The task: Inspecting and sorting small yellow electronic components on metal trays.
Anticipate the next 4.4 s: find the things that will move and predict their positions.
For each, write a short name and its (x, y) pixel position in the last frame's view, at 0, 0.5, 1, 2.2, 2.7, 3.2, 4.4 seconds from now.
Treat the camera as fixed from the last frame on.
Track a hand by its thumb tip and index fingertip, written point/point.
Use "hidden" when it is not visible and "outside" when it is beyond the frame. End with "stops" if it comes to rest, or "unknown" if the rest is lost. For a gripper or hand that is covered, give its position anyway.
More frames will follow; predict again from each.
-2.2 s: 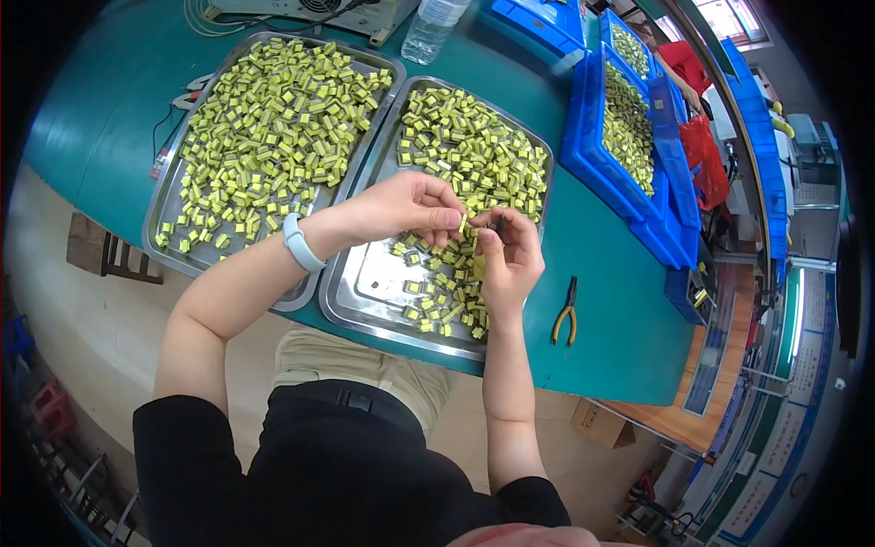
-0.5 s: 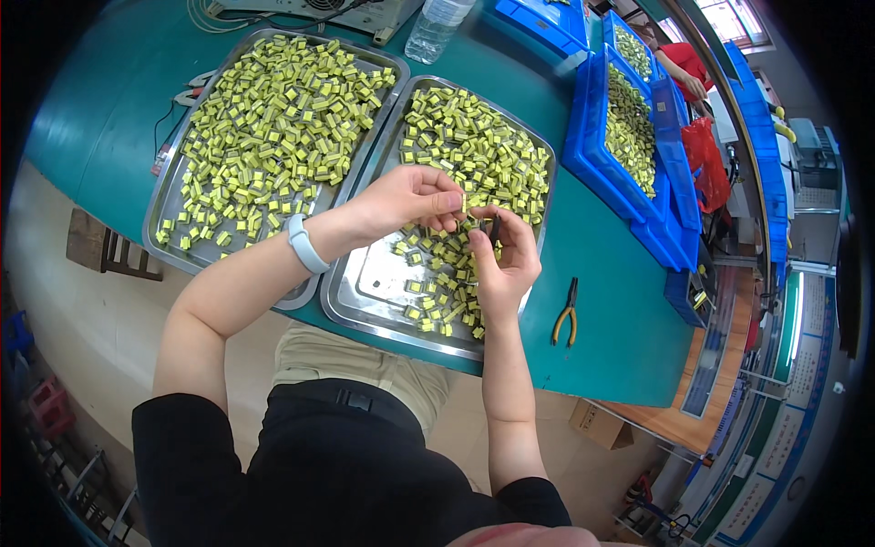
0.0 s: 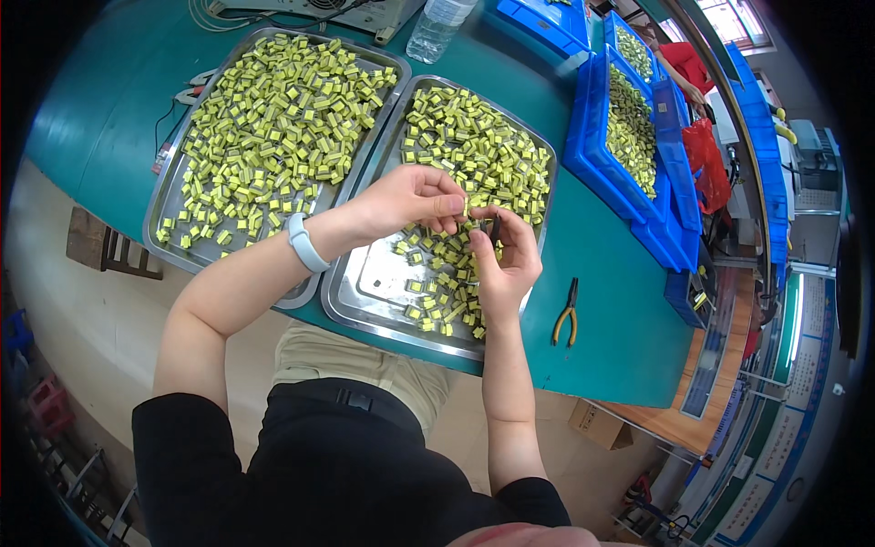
black tweezers: (495, 231) (493, 222) (480, 219) (472, 219) (472, 219) (471, 220) (490, 229)
small yellow electronic component: (465, 206) (465, 199) (464, 199) (460, 206) (460, 208) (456, 207) (456, 224)
left hand: (462, 201)/(463, 204) (459, 191)/(469, 197) (460, 189)/(477, 192) (458, 196)/(472, 198) (457, 193)/(470, 199) (451, 192)/(466, 202) (458, 239)/(455, 215)

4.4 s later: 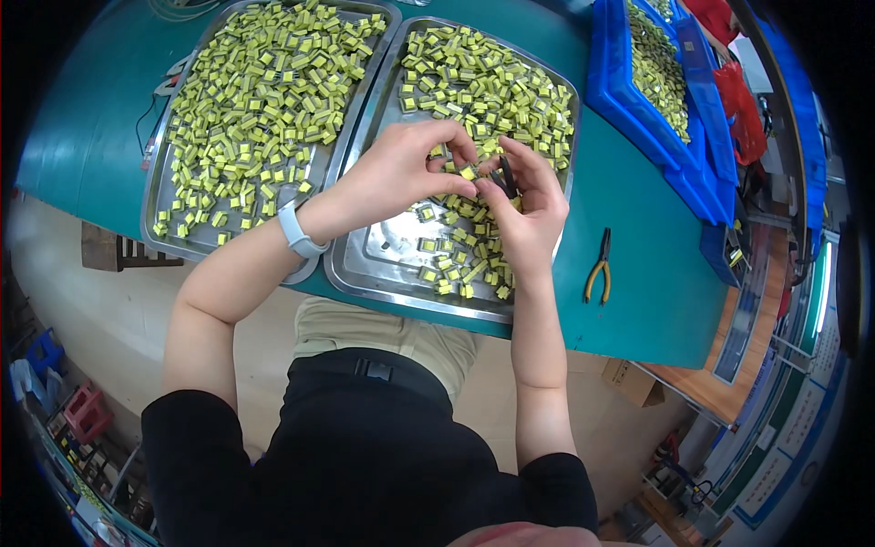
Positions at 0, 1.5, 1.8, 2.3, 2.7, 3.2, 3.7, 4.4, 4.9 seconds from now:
black tweezers: (507, 176) (511, 177) (512, 177) (511, 177) (511, 178) (513, 179) (527, 168) (511, 173) (513, 181)

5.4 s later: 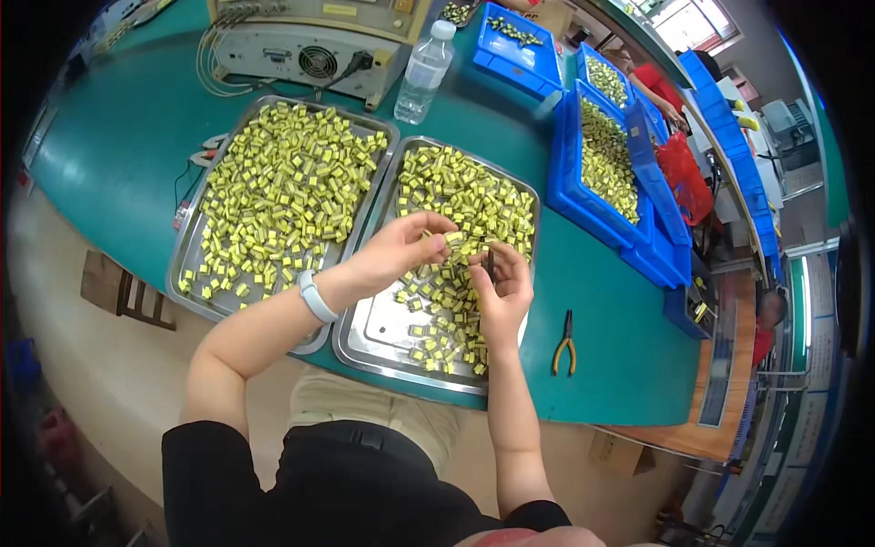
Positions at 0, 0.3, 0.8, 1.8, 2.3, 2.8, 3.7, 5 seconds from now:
black tweezers: (489, 264) (478, 278) (477, 279) (473, 280) (472, 280) (467, 278) (482, 275) (485, 273)
small yellow electronic component: (453, 239) (457, 251) (460, 258) (451, 262) (450, 264) hidden hidden hidden
left hand: (445, 241)/(454, 233) (450, 254)/(460, 243) (454, 264)/(463, 250) (451, 247)/(462, 263) (451, 246)/(461, 264) (422, 209)/(428, 237) (431, 227)/(442, 237) (450, 281)/(457, 270)
right hand: (474, 267)/(492, 245) (462, 282)/(474, 264) (461, 278)/(473, 263) (459, 282)/(467, 268) (459, 281)/(467, 269) (456, 280)/(464, 265) (468, 277)/(472, 258) (468, 279)/(481, 255)

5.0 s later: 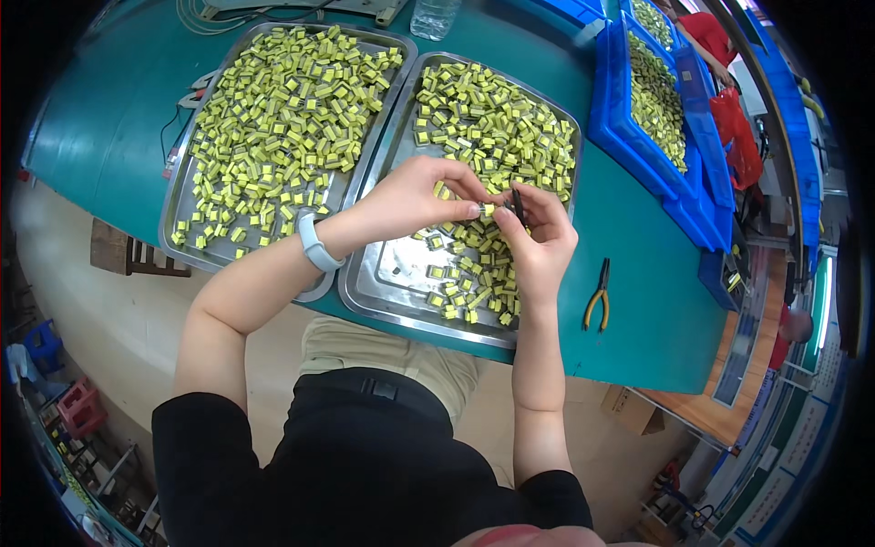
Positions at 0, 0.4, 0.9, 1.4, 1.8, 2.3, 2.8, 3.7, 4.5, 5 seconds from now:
small yellow electronic component: (488, 211) (490, 208) (492, 209) (488, 212) (486, 213) (484, 205) (494, 203) (490, 182) (489, 196) (487, 195)
left hand: (477, 214)/(486, 201) (479, 214)/(487, 201) (481, 211)/(487, 201) (478, 213)/(481, 205) (476, 209)/(478, 203) (472, 200)/(477, 196) (491, 210)/(493, 193) (476, 172)/(500, 172) (485, 185)/(502, 186) (485, 185)/(497, 190)

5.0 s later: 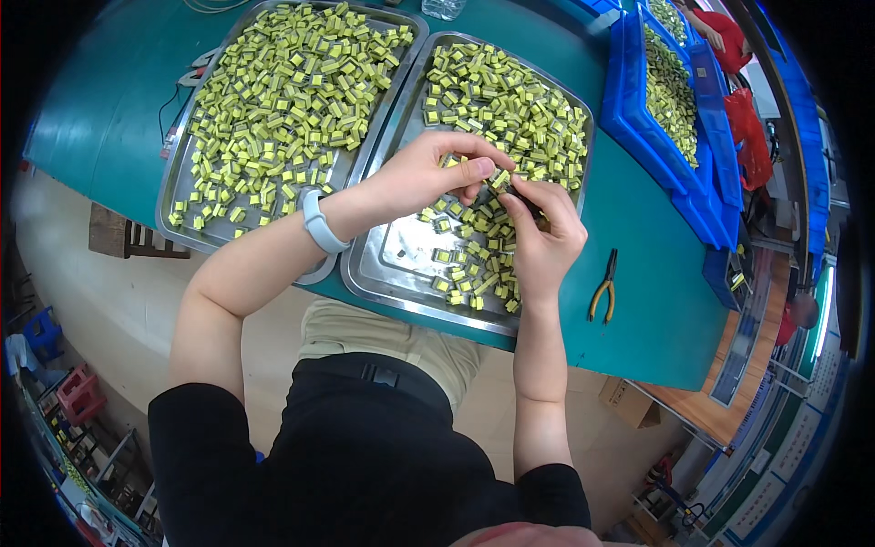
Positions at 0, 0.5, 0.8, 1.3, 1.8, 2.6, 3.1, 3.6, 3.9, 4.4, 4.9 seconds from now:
black tweezers: (525, 202) (507, 201) (502, 206) (483, 216) (494, 212) (520, 212) (522, 213) (522, 195) (534, 194) (538, 211) (531, 211)
small yellow electronic component: (499, 179) (481, 181) (479, 188) hidden hidden hidden hidden hidden hidden hidden hidden
small yellow electronic component: hidden hidden hidden hidden hidden (489, 202) (490, 206) (505, 192) (510, 194) (505, 194) (500, 195)
left hand: (498, 168)/(509, 174) (487, 151)/(472, 196) (493, 164)/(471, 207) (461, 117)/(477, 137) (469, 130)/(479, 143) (494, 188)/(502, 199) (491, 191)/(502, 203) (498, 190)/(496, 186) (491, 199)/(494, 185) (498, 184)/(497, 192) (492, 185)/(490, 190)
right hand: (505, 198)/(516, 180) (492, 206)/(502, 182) (490, 209)/(495, 187) (479, 220)/(479, 195) (481, 219)/(483, 192) (500, 218)/(516, 190) (501, 221)/(519, 189) (499, 202)/(515, 176) (513, 203)/(524, 178) (505, 209)/(518, 182) (498, 209)/(507, 186)

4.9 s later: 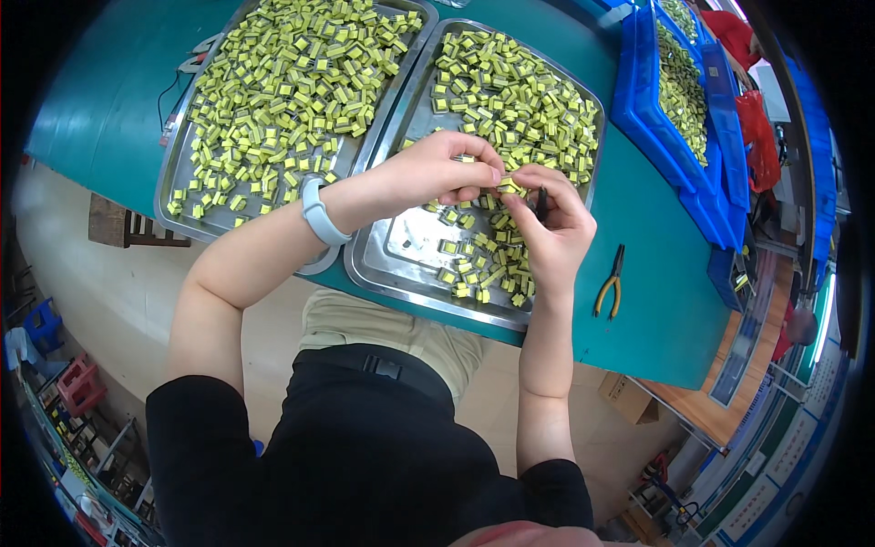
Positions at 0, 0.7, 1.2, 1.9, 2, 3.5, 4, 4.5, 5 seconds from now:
left hand: (502, 176)/(500, 181) (502, 178)/(498, 184) (500, 178)/(492, 186) (502, 184)/(498, 180) (502, 184)/(498, 179) (500, 188)/(498, 180) (493, 190)/(493, 181) (509, 184)/(517, 166) (511, 189)/(511, 174)

